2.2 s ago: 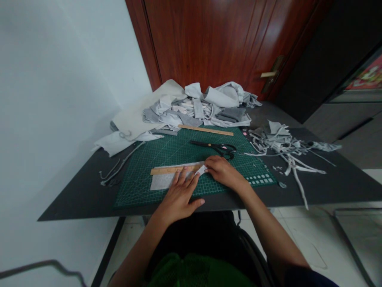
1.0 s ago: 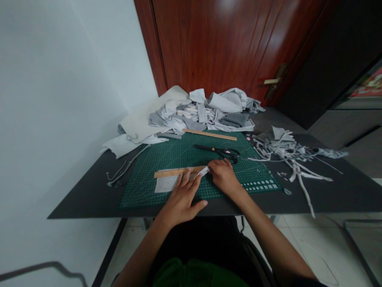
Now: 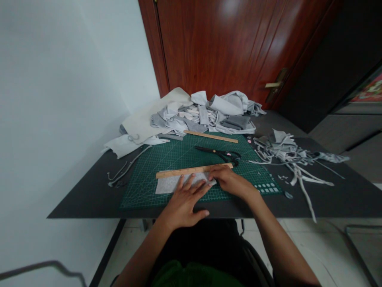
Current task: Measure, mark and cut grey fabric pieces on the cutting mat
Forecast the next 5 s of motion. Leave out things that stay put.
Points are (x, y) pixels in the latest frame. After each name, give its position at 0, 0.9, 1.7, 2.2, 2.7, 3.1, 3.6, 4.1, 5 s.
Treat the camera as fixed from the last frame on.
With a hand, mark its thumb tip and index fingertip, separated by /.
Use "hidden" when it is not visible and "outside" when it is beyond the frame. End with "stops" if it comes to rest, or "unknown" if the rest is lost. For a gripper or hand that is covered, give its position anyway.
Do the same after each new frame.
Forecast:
wooden ruler: (195, 170) (195, 165) (196, 163) (197, 163) (197, 163) (197, 163) (197, 163) (197, 163) (189, 177)
right hand: (219, 177)/(208, 181) (222, 167)/(216, 163) (207, 174)/(207, 168) (208, 176)/(206, 167) (206, 172)/(208, 173) (213, 170)/(211, 168) (213, 170)/(209, 171) (219, 167)/(213, 161) (212, 174)/(210, 176)

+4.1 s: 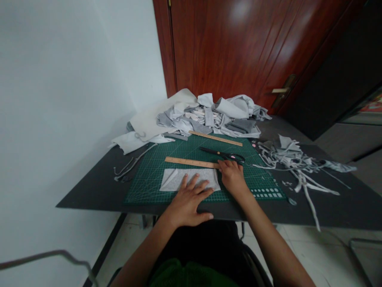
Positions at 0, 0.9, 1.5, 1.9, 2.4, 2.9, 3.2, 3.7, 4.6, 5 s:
wooden ruler: (201, 163) (193, 177) (196, 175) (197, 176) (200, 179) (201, 180) (205, 180) (209, 185) (205, 181) (204, 180)
left hand: (211, 219)/(214, 191) (213, 220)/(214, 191) (212, 221)/(214, 191) (209, 219)/(208, 190) (182, 197)/(173, 178) (181, 193)/(171, 177) (182, 195)/(170, 177) (183, 194)/(169, 177) (183, 198)/(183, 196) (169, 192)/(173, 189)
right hand: (223, 168)/(217, 162) (216, 175)/(214, 177) (211, 180)/(206, 182) (214, 181)/(209, 182) (214, 183)/(211, 186) (221, 184)/(216, 187) (215, 180)/(210, 179) (215, 182)/(210, 185) (206, 179)/(205, 180) (207, 182)/(204, 179)

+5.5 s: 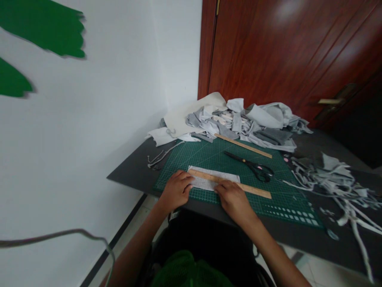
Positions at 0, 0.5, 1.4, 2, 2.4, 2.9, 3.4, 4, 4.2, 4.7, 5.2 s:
left hand: (191, 185)/(196, 183) (190, 182)/(192, 186) (191, 187)/(190, 187) (188, 173)/(190, 165) (209, 188)/(214, 180) (212, 189)/(211, 192) (212, 193)/(212, 192) (240, 228)/(230, 194) (240, 241)/(235, 195) (213, 193)/(205, 172) (191, 168)/(194, 168)
right hand: (220, 192)/(214, 192) (220, 191)/(215, 192) (216, 194)/(215, 193) (227, 188)/(223, 188) (243, 192)/(239, 193) (243, 193)/(237, 195) (244, 199)/(237, 203) (242, 179)/(236, 180) (234, 182)/(228, 181) (232, 186)/(227, 184) (234, 187)/(227, 184)

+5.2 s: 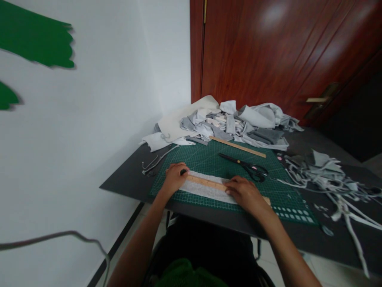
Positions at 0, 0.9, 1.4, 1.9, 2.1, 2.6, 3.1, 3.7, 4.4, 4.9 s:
left hand: (187, 172)/(189, 172) (187, 170)/(189, 172) (185, 168)/(187, 169) (210, 193)/(210, 180) (207, 190)/(207, 176) (212, 196)/(207, 176) (215, 195)/(208, 176) (216, 199)/(215, 181) (218, 195)/(215, 179) (221, 199)/(215, 178)
right hand: (230, 190)/(223, 186) (231, 191)/(223, 187) (230, 191)/(224, 186) (230, 191)/(224, 187) (230, 191)/(224, 188) (228, 189)/(225, 190) (223, 187)/(223, 188) (236, 191)/(229, 184) (231, 187)/(227, 185) (235, 196)/(228, 184)

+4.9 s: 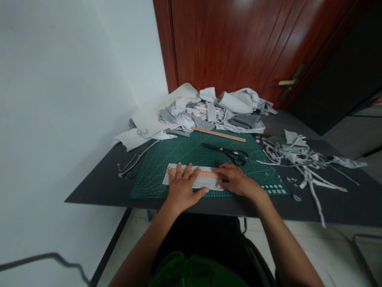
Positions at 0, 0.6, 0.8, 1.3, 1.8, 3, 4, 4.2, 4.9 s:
left hand: (206, 190)/(199, 170) (204, 183)/(198, 168) (206, 184)/(197, 168) (206, 185)/(197, 169) (206, 186)/(195, 169) (200, 218)/(183, 187) (200, 217)/(178, 190) stops
right hand: (220, 184)/(212, 174) (217, 185)/(212, 175) (210, 180)/(204, 173) (211, 184)/(202, 175) (213, 188)/(205, 176) (215, 191)/(207, 176) (210, 183)/(207, 178) (210, 184)/(207, 178) (209, 186)/(206, 178)

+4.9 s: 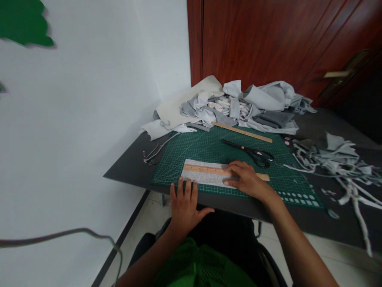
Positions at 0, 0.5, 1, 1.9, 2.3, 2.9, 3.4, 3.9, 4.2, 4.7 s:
left hand: (214, 209)/(196, 183) (211, 208)/(200, 180) (234, 216)/(224, 180) (234, 217)/(225, 181) (244, 218)/(225, 181) (235, 189)/(225, 172) (199, 174)/(203, 166) (190, 178)/(195, 163) (189, 179)/(194, 163) (211, 177)/(208, 159)
right hand: (226, 182)/(224, 174) (226, 182)/(224, 173) (229, 175)/(224, 172) stops

